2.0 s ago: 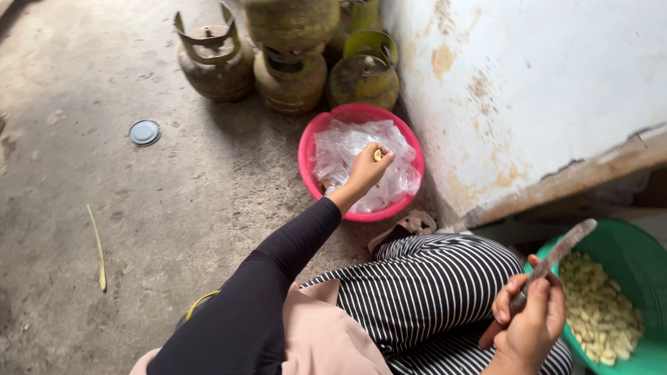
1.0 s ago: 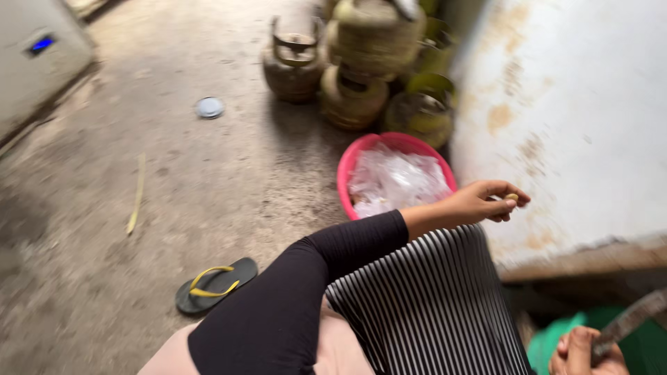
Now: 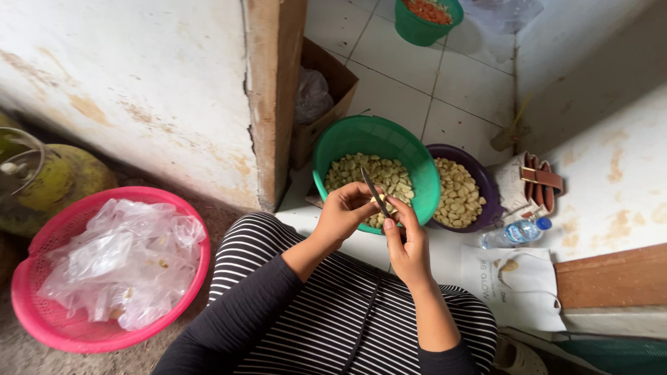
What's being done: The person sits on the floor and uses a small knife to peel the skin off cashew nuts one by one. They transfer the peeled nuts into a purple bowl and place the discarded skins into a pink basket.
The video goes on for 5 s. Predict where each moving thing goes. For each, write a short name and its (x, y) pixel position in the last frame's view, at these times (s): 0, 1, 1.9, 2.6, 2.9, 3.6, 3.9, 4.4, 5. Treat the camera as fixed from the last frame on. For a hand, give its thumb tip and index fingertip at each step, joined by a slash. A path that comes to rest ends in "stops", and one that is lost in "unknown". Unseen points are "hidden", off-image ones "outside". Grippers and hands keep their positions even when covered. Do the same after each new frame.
small knife with wooden handle: (385, 211) (408, 211) (404, 218) (400, 213) (402, 210) (419, 215) (429, 215) stops
pale cashew nut: (379, 201) (400, 217) (396, 213) (392, 212) (394, 211) (406, 213) (409, 214) (399, 204) (403, 207)
left hand: (378, 203)/(381, 192) (399, 222)/(401, 212) (394, 212)/(396, 205) (394, 211)/(394, 207) (396, 213)/(395, 208) (406, 215)/(407, 207) (406, 210)/(412, 206) (394, 201)/(402, 200) (401, 211)/(401, 202)
right hand: (386, 221)/(389, 198) (407, 220)/(407, 201) (402, 224)/(405, 207) (399, 220)/(400, 212) (401, 217)/(403, 217) (425, 211)/(421, 221) (434, 211)/(432, 220) (430, 210)/(418, 212) (408, 214)/(410, 211)

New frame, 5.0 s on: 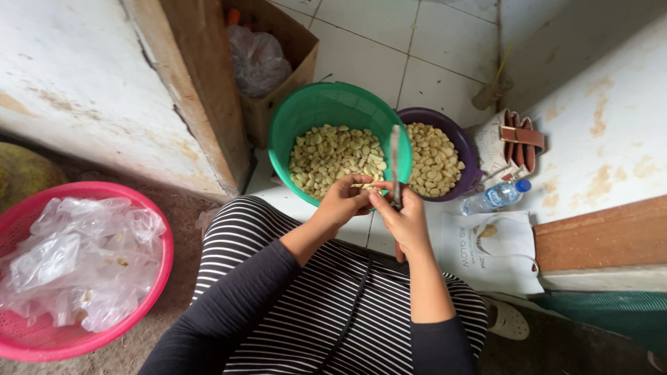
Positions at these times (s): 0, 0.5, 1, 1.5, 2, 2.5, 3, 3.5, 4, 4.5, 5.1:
small knife with wooden handle: (396, 194) (445, 184) (445, 164) (443, 166) (435, 165) (410, 175) (368, 202) (366, 198) (365, 192) (359, 186) (370, 177)
pale cashew nut: hidden hidden hidden hidden hidden (381, 167) (360, 176) (358, 174) (358, 170) (352, 177) (355, 166)
left hand: (370, 192)/(370, 181) (346, 151)/(350, 155) (362, 158)/(354, 161) (372, 166)/(380, 161) (390, 158)/(389, 153) (376, 171)/(383, 167) (348, 179)/(357, 170) (351, 181)/(357, 168) (354, 179)/(361, 168) (352, 174)/(357, 167) (356, 173)/(360, 163)
right hand: (374, 196)/(377, 192) (423, 186)/(428, 182) (430, 169)/(436, 160) (430, 171)/(436, 161) (426, 169)/(430, 162) (411, 175)/(395, 169) (368, 210)/(368, 182) (364, 205)/(366, 177) (363, 200)/(365, 173) (360, 192)/(360, 169) (374, 183)/(369, 172)

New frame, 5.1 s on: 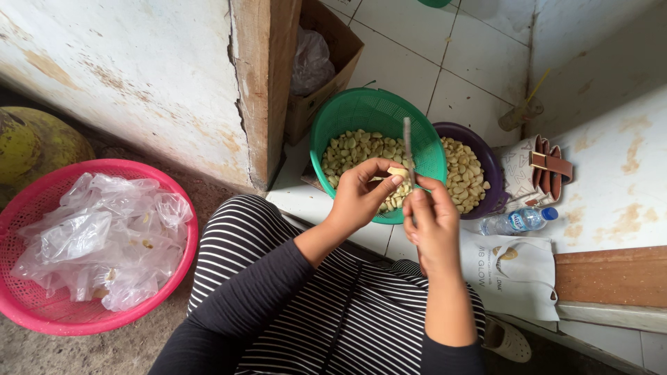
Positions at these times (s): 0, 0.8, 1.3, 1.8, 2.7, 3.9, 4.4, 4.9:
small knife with wooden handle: (413, 185) (413, 199) (411, 200) (411, 195) (408, 192) (422, 209) (418, 209) (415, 199)
pale cashew nut: (398, 172) (402, 170) (402, 172) (402, 170) (399, 193) (407, 183) (403, 180) (359, 151)
left hand: (399, 180)/(403, 170) (395, 175)/(406, 156) (396, 174)/(407, 160) (395, 174)/(406, 160) (393, 173)/(404, 174) (406, 180)/(412, 179) (403, 178)/(408, 176) (351, 153)/(354, 147)
right hand: (416, 192)/(411, 180) (410, 207)/(413, 180) (408, 207)/(411, 181) (408, 201)/(412, 176) (406, 200)/(409, 170) (411, 207)/(394, 213) (409, 204)/(401, 217) (403, 198)/(383, 200)

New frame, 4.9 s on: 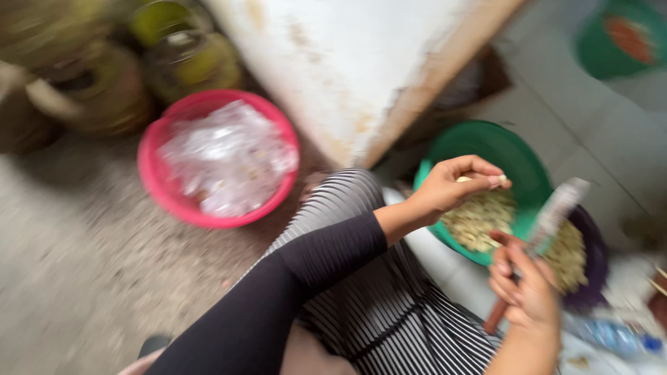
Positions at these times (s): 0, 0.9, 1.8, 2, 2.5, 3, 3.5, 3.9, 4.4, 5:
small knife with wooden handle: (529, 253) (512, 233) (524, 246) (517, 241) (508, 228) (562, 269) (596, 285) (587, 281) (590, 280) (580, 257)
pale cashew nut: (502, 181) (280, 126) (473, 213) (480, 220) hidden hidden hidden hidden hidden hidden
left hand: (495, 179)/(498, 175) (264, 96)/(295, 105) (487, 203)/(494, 209) (494, 208)/(502, 216) (500, 196)/(510, 206) (502, 194)/(513, 174) (512, 201)/(516, 188) (492, 204)/(505, 200) (514, 209)/(517, 205) (551, 228)/(542, 232)
right hand: (517, 246)/(492, 238) (498, 224)/(481, 217) (503, 237)/(498, 228) (497, 227)/(498, 220) (487, 223)/(497, 214) (547, 262)/(549, 258) (580, 273)/(584, 277) (572, 271)/(581, 269) (576, 269)/(585, 266) (558, 246)/(559, 243)

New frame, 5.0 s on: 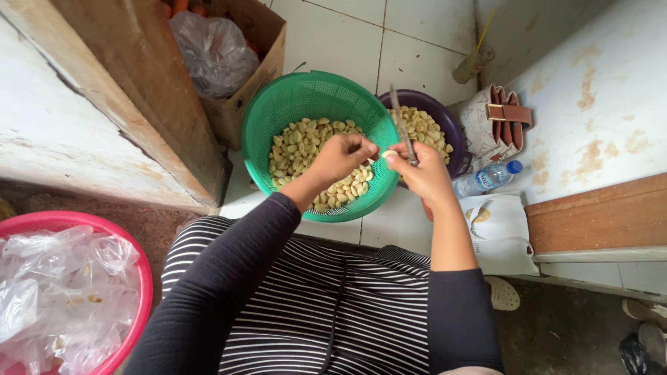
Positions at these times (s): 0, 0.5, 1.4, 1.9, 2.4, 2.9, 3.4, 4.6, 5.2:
small knife with wooden handle: (411, 154) (455, 152) (435, 155) (429, 156) (385, 172) (344, 216) (343, 214) (346, 214) (340, 205)
pale cashew nut: hidden hidden hidden hidden (359, 161) (327, 191) (324, 181) (340, 183) (338, 179)
left hand: (374, 148)/(373, 155) (339, 124)/(332, 140) (357, 168)/(352, 157) (369, 152)/(372, 146) (362, 167)/(356, 155) (327, 199)/(326, 183) (320, 189)/(324, 170) (329, 195)/(342, 169) (328, 193)/(340, 166)
right hand: (389, 158)/(391, 152) (434, 154)/(444, 146) (418, 159)/(424, 154) (412, 159)/(418, 152) (393, 176)/(381, 161) (342, 219)/(338, 190) (343, 221)/(339, 192) (346, 219)/(344, 187) (340, 212)/(339, 187)

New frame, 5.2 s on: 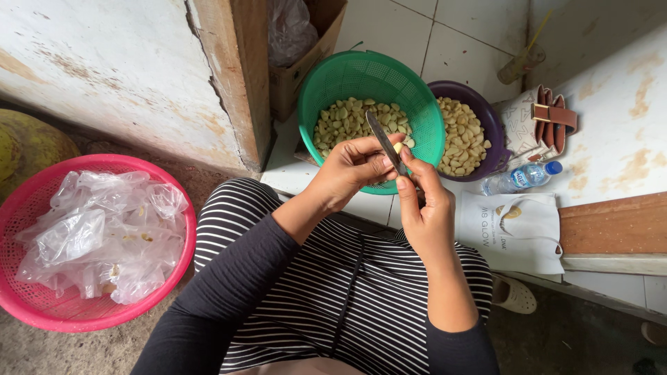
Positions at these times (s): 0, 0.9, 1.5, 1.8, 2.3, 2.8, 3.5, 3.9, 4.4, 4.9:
pale cashew nut: (398, 149) (400, 153) (389, 151) (394, 151) (403, 151) (402, 147) (405, 149) (405, 152) (406, 160) (404, 158)
left hand: (388, 160)/(401, 138) (387, 161)/(400, 152) (394, 161)/(399, 142) (390, 155)/(396, 147) (389, 157)/(395, 144) (392, 158)/(392, 137) (389, 160)/(394, 143) (392, 161)/(397, 147) stops
right hand: (400, 178)/(404, 152) (404, 182)/(407, 159) (418, 179)/(408, 154) (412, 181)/(409, 150) (404, 181)/(414, 146) (403, 181)/(410, 147) (405, 179)/(410, 152) (405, 180)/(410, 156) (406, 177)/(413, 162) (419, 173)/(410, 171)

